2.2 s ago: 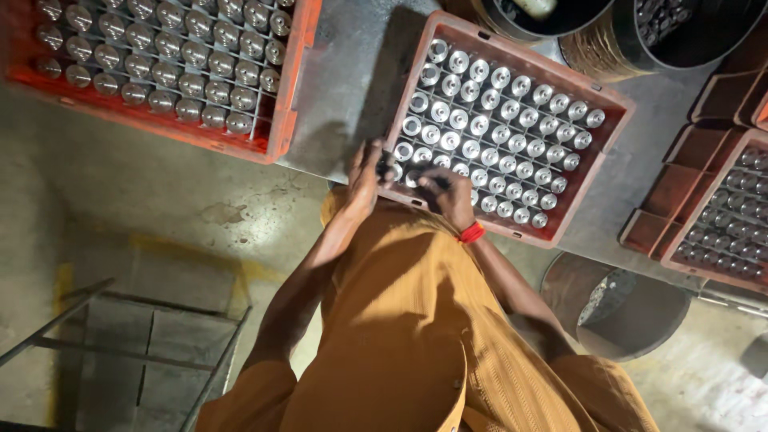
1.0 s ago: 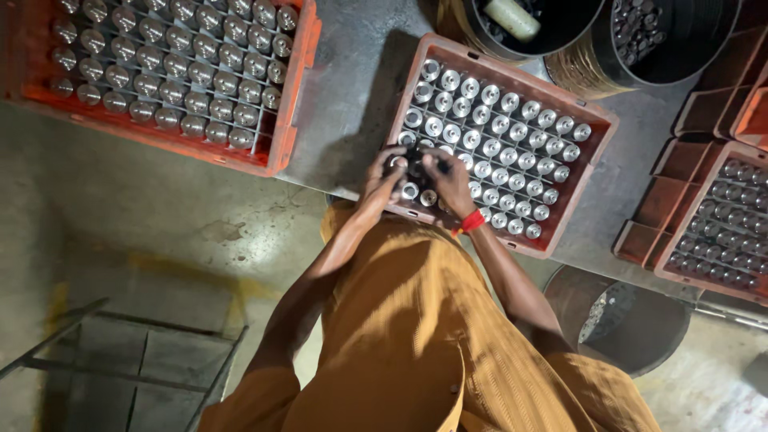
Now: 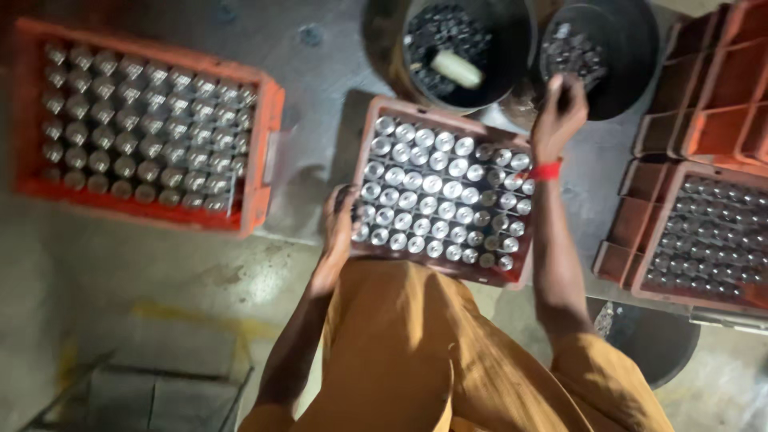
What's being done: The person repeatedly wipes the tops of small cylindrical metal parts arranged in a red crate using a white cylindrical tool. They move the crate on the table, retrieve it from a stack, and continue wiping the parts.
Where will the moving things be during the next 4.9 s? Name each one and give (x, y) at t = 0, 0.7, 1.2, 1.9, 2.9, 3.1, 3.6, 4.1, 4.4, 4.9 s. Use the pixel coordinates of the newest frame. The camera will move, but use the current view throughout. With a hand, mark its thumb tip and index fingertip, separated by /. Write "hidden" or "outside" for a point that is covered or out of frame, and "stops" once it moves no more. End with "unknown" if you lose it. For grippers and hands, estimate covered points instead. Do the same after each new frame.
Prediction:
white cylindrical tool: (457, 68) (457, 68) (465, 53) stops
handful of small black parts: (355, 210) (346, 183) (338, 200) (482, 47) (403, 197) (399, 210) (369, 203) (285, 222) (324, 218) (355, 209)
left hand: (354, 191)/(357, 191) (342, 163)/(346, 164) (335, 180)/(339, 181) (348, 188)/(352, 188) (387, 180)/(406, 175) (395, 184)/(416, 180) (361, 183)/(374, 184) (261, 213)/(274, 196) (304, 202)/(322, 185) (349, 187)/(360, 188)
right hand: (557, 75)/(555, 76) (407, 96)/(403, 76) (418, 89)/(416, 67) (489, 1)/(469, 7) (410, 172)/(404, 168) (384, 207)/(387, 203) (408, 182)/(411, 171) (379, 168)/(375, 157) (416, 174)/(413, 162) (405, 175)/(409, 161)

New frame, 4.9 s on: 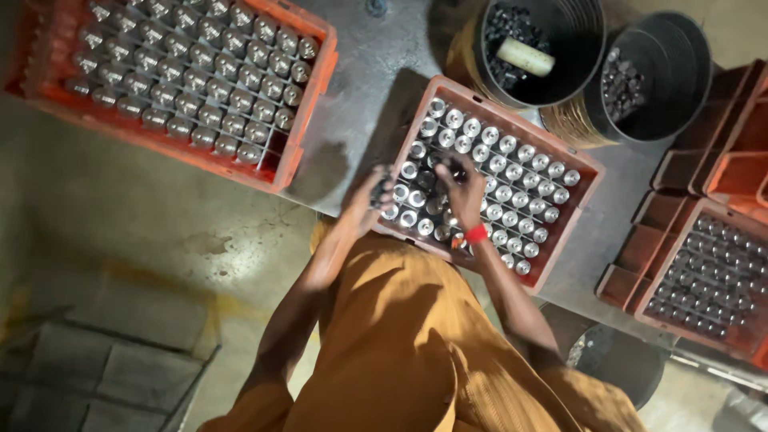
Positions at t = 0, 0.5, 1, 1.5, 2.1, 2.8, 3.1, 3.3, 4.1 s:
handful of small black parts: (382, 192) (388, 197) (410, 196) (392, 192) (409, 203) (393, 215) (421, 230) (399, 223) (415, 232)
left hand: (380, 169)/(389, 173) (386, 178)/(397, 180) (414, 179)/(418, 172) (391, 172)/(399, 182) (416, 194)/(419, 183) (404, 202)/(416, 202) (428, 216)/(434, 213) (404, 204)/(412, 210) (429, 210)/(432, 216)
right hand: (436, 168)/(441, 155) (451, 149)/(447, 135) (419, 186)/(412, 181) (457, 124)/(458, 115) (425, 191)/(418, 198) (416, 235)/(423, 220) (439, 230)/(437, 222) (435, 244)/(437, 236) (456, 232)/(464, 233)

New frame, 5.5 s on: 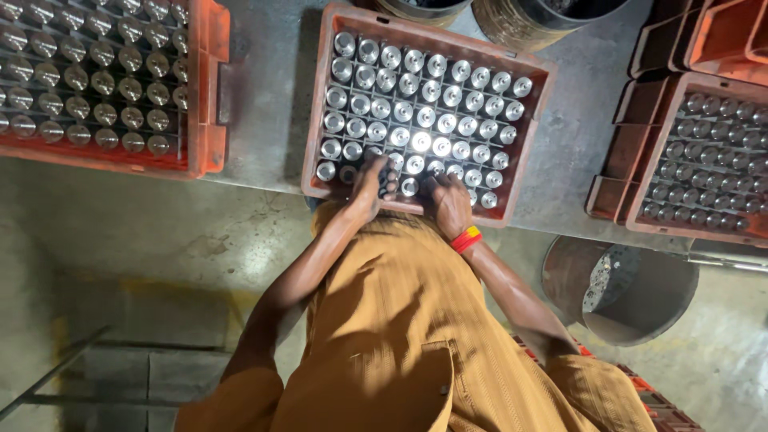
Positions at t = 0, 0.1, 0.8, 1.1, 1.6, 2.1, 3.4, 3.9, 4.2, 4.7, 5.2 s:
handful of small black parts: (385, 179) (393, 182) (393, 184) (394, 187) (426, 194) (405, 192) (390, 181) (350, 182) (355, 185) (377, 179) (362, 176)
left hand: (384, 154)/(391, 165) (398, 160)/(399, 164) (401, 162)/(401, 169) (401, 162)/(405, 170) (442, 184)/(445, 183) (423, 172)/(425, 175) (402, 160)/(408, 167) (347, 163)/(359, 163) (361, 170)/(364, 161) (391, 166)/(392, 151) (358, 153)/(366, 154)
right hand: (426, 194)/(426, 186) (426, 195)/(431, 185) (457, 195)/(461, 186) (447, 200)/(442, 188) (446, 193)/(444, 183) (461, 199)/(463, 192) (476, 202)/(490, 190) (393, 175)/(386, 154) (386, 174)/(383, 156) (388, 190)/(393, 163) (407, 173)/(398, 157)

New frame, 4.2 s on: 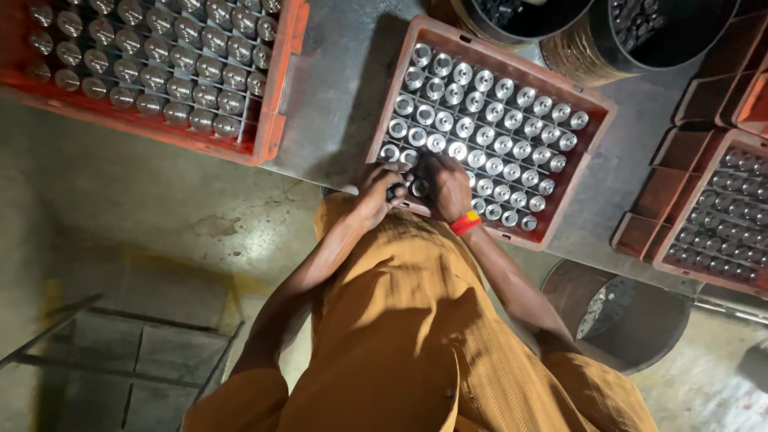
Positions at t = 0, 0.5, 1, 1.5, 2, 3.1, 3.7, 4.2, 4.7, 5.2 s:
handful of small black parts: (392, 190) (420, 187) (401, 182) (414, 187) (390, 171) (389, 166) (385, 164) (384, 161) (427, 99) (474, 32)
left hand: (401, 175)/(405, 167) (436, 177)/(437, 162) (401, 159)/(408, 161) (421, 169)/(425, 175) (393, 152)/(401, 160) (399, 150)/(408, 160) (399, 146)/(400, 149) (398, 145)/(398, 146) (374, 132)/(379, 136) (366, 129)/(370, 133)
right hand: (426, 183)/(426, 165) (432, 201)/(439, 174) (447, 185)/(441, 169) (423, 183)/(422, 171) (444, 152)/(437, 134) (447, 125)/(442, 114) (459, 106)/(454, 95) (456, 97)/(453, 86) (466, 58)/(445, 21) (464, 40)/(460, 13)

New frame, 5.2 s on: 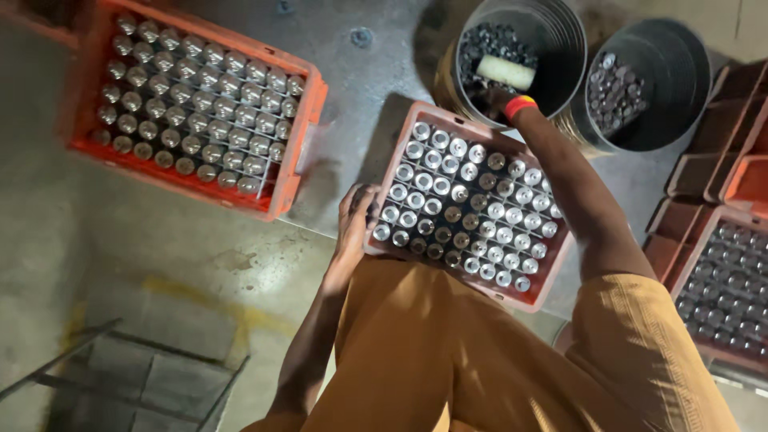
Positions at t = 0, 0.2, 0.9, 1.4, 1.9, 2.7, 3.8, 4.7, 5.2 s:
handful of small black parts: (474, 107) (492, 83) (437, 227) (409, 214) (404, 217) (405, 223) (412, 225) (417, 222) (413, 227)
left hand: (372, 190)/(376, 193) (357, 202)/(362, 202) (431, 196)/(447, 197) (412, 194)/(422, 196) (404, 190)/(416, 194) (406, 202)/(415, 207) (420, 203)/(431, 204) (429, 210)/(436, 203) (418, 201)/(431, 208)
right hand: (466, 112)/(463, 89) (467, 81)/(475, 64) (424, 223)/(432, 219) (469, 162)/(472, 155) (457, 144)/(455, 137) (454, 214)/(458, 212) (462, 195)/(458, 186) (470, 178)/(465, 169) (466, 199)/(468, 188)

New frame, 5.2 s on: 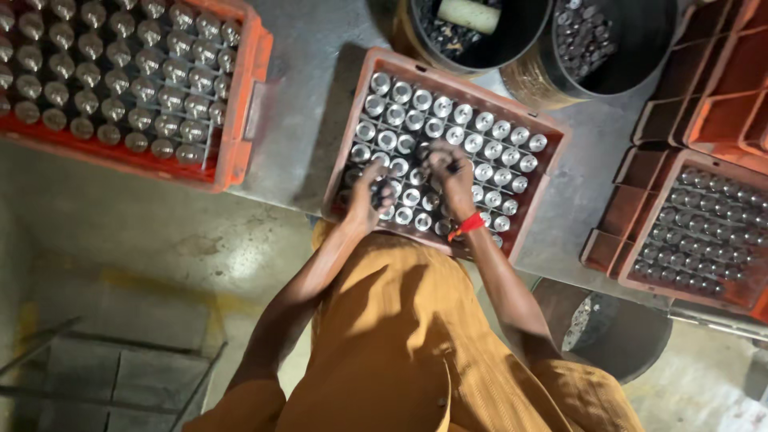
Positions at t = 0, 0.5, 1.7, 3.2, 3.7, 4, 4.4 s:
handful of small black parts: (378, 192) (374, 195) (410, 203) (392, 190) stops
left hand: (382, 164)/(396, 170) (381, 169)/(386, 176) (417, 199)/(422, 183) (391, 165)/(405, 171) (393, 162)/(400, 167) (399, 165)/(410, 165) (391, 165)/(398, 169)
right hand: (432, 158)/(433, 147) (436, 107)/(437, 102) (429, 201)/(423, 188) (437, 168)/(452, 151) (456, 146)/(455, 138) (446, 150)/(448, 134) (459, 142)/(464, 131)

